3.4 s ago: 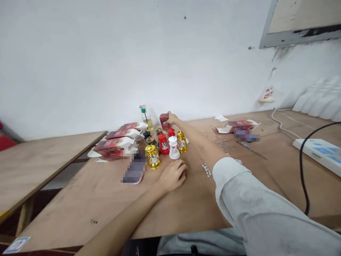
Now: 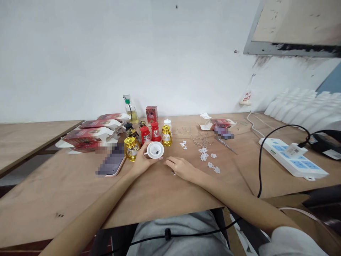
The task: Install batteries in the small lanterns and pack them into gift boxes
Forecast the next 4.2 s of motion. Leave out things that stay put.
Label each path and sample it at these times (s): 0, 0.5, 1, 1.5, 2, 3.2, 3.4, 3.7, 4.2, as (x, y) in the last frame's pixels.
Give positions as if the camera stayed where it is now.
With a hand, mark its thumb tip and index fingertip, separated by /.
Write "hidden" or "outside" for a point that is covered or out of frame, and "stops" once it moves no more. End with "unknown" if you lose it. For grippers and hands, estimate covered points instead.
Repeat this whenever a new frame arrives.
small white lantern: (155, 150) (157, 153) (160, 154) stops
left hand: (163, 159)/(156, 145) (162, 159)/(158, 147) (159, 158)/(159, 147) (162, 157)/(160, 146) (163, 157)/(161, 147) (165, 158)/(163, 148) (165, 158)/(163, 148) (165, 158)/(163, 148) (161, 155)/(159, 145)
right hand: (170, 166)/(164, 166) (171, 158)/(169, 156) (171, 154)/(174, 151) (170, 154)/(172, 155) (171, 155)/(168, 157) (169, 155)/(169, 154) (170, 156)/(167, 155) (171, 154)/(171, 153) (169, 157)/(169, 155)

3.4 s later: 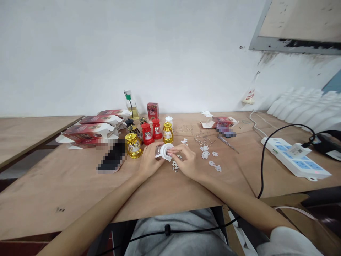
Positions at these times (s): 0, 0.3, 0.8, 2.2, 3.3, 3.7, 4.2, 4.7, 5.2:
silver button battery: hidden hidden hidden (166, 162) (168, 151) hidden hidden hidden hidden
silver button battery: hidden hidden hidden hidden hidden hidden (173, 160) (173, 149) (170, 150)
left hand: (167, 155)/(164, 146) (166, 155)/(164, 145) (163, 153)/(161, 142) (159, 150)/(156, 140) (165, 153)/(163, 143) (164, 152)/(161, 142) (161, 151)/(158, 141) (162, 152)/(159, 141) (167, 155)/(165, 145)
right hand: (171, 153)/(169, 152) (173, 151)/(173, 151) (171, 154)/(170, 153) (165, 164)/(171, 160) (171, 151)/(170, 152) (175, 148)/(171, 148) (172, 161)/(175, 159) (173, 148)/(177, 150) (173, 150)/(172, 152)

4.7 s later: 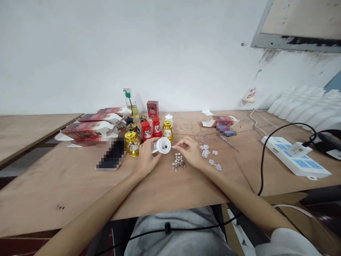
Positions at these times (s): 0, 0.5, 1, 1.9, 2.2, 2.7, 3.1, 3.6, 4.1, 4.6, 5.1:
small white lantern: (162, 146) (167, 149) (167, 150) (165, 148) stops
left hand: (162, 151)/(159, 140) (167, 153)/(165, 144) (167, 154)/(166, 144) (165, 153)/(163, 141) stops
right hand: (173, 147)/(176, 149) (173, 148)/(172, 151) (170, 151)/(173, 152) (181, 140)/(182, 137) (182, 141)/(183, 138) (174, 156)/(168, 149) (175, 155)/(167, 147) (178, 152)/(169, 145) (185, 144)/(183, 138) (196, 142)/(193, 137) (199, 147)/(195, 144)

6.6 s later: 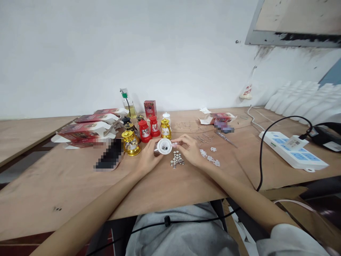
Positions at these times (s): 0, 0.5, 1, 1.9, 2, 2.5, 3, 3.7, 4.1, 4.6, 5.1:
small white battery cover: (174, 144) (172, 145) (169, 147) stops
left hand: (164, 152)/(163, 141) (166, 153)/(164, 142) (166, 153)/(165, 142) (159, 149)/(160, 138) (158, 149)/(161, 139) (157, 149)/(162, 140) (157, 149)/(162, 140) (160, 150)/(164, 141) (160, 151)/(163, 140) (161, 151)/(163, 141) (164, 153)/(166, 143)
right hand: (172, 144)/(171, 143) (172, 145)/(169, 141) (170, 147)/(167, 145) (171, 149)/(173, 151) (171, 150)/(173, 152) (168, 150)/(174, 152) (169, 147)/(173, 147) (169, 147)/(171, 147) (167, 150)/(171, 146) (167, 149)/(172, 148) (170, 147)/(170, 146)

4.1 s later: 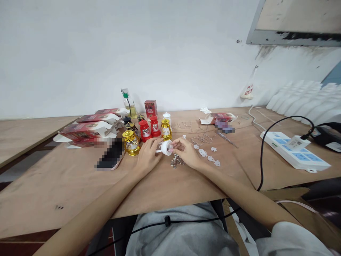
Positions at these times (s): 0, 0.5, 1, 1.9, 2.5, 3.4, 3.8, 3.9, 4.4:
left hand: (161, 151)/(163, 140) (161, 151)/(164, 141) (164, 153)/(167, 143) stops

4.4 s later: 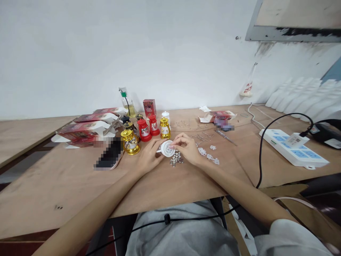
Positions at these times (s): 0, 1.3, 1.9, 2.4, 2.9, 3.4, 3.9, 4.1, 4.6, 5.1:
small white lantern: (166, 148) (166, 151) (166, 149) (166, 145) (162, 142) (163, 142) (164, 144) (167, 148) stops
left hand: (166, 153)/(168, 141) (162, 153)/(169, 142) (167, 153)/(165, 141) (168, 153)/(162, 140) (165, 149)/(159, 138) (166, 150)/(160, 138) (167, 152)/(162, 139) (170, 156)/(167, 142) stops
right hand: (169, 146)/(171, 146) (165, 154)/(169, 147) (169, 150)/(165, 142) (171, 143)/(167, 140) (171, 154)/(174, 149) (173, 147)/(175, 148) (173, 150)/(174, 150) (175, 146)/(175, 143) (180, 145)/(173, 141) (178, 144)/(177, 143)

